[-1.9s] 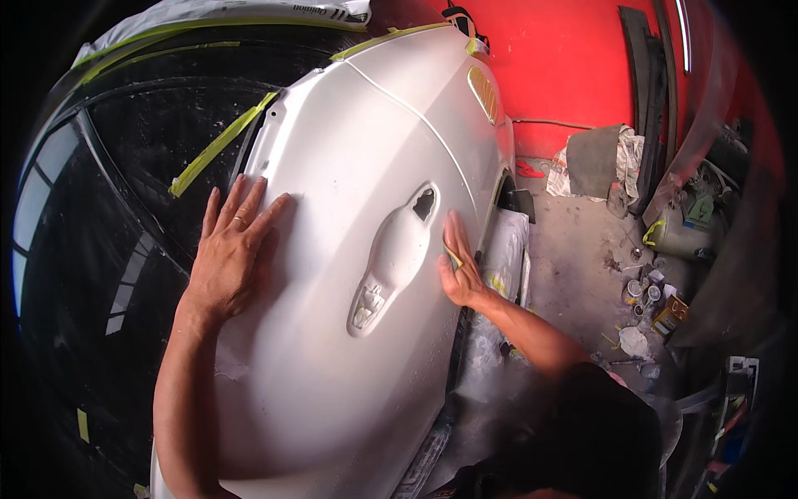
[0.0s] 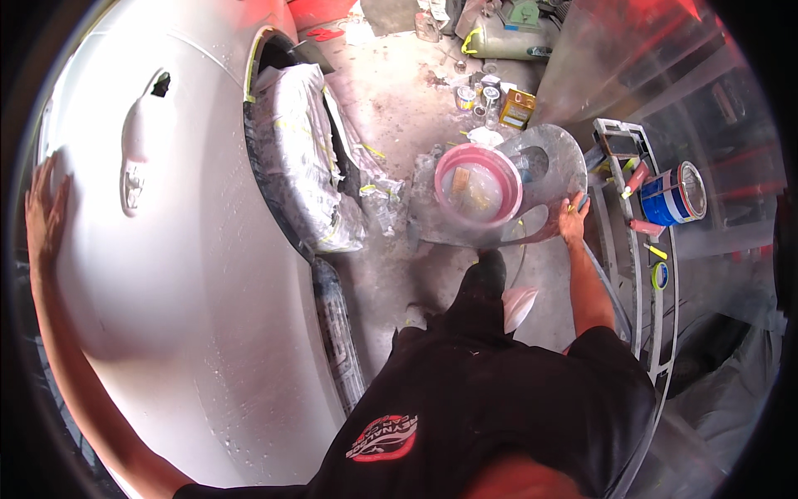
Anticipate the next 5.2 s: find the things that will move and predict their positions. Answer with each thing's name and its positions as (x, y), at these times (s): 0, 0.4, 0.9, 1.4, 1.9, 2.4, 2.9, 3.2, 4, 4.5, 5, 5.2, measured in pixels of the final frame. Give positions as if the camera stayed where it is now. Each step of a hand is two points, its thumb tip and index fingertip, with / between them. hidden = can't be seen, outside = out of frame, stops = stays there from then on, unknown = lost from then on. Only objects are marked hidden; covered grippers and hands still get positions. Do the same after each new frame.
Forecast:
dark gray sandpaper: (582, 203) (589, 190) (495, 191) (481, 191) (470, 191) (79, 112) hidden (75, 108) (69, 113) (60, 116) (57, 134) hidden
small yellow squeegee: (570, 208) (580, 198) (515, 176) hidden hidden hidden hidden hidden hidden hidden hidden hidden
left hand: (63, 184)/(52, 159) (117, 161)/(97, 144) (480, 166)/(496, 178) (481, 202)/(478, 181) (473, 182)/(477, 186) (106, 113)/(87, 88) unknown
right hand: (563, 201)/(581, 192) (573, 191)/(585, 179) (507, 174)/(493, 181) (504, 198)/(507, 192) (505, 202)/(507, 201) (494, 183)/(502, 174) (455, 149)/(465, 152) (458, 145)/(468, 153) (458, 141)/(466, 146) (449, 136)/(457, 141) (449, 135)/(456, 140) (447, 145)/(454, 149)

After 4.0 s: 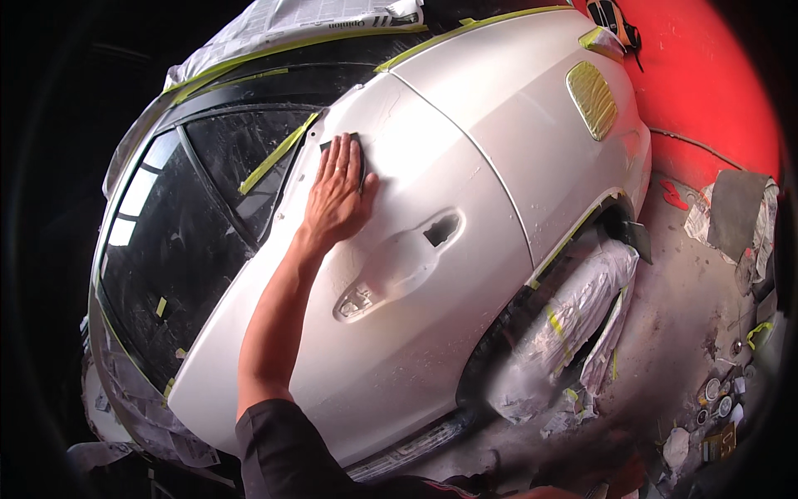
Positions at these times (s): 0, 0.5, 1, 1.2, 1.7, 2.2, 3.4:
dark gray sandpaper: (340, 155) (330, 148) (320, 166) (351, 103) (368, 99) hidden (422, 134)
left hand: (372, 176)/(351, 141) (364, 163)/(339, 134) (355, 182)/(327, 151) (381, 127)/(361, 94) (406, 107)/(376, 84) (511, 290)/(517, 281) (302, 398)/(267, 393)
right hand: (636, 454)/(637, 461) (638, 442)/(640, 448) (640, 441)/(641, 446) (630, 446)/(631, 451) (626, 456)/(629, 459) (594, 413)/(601, 410) (420, 152)/(420, 113)

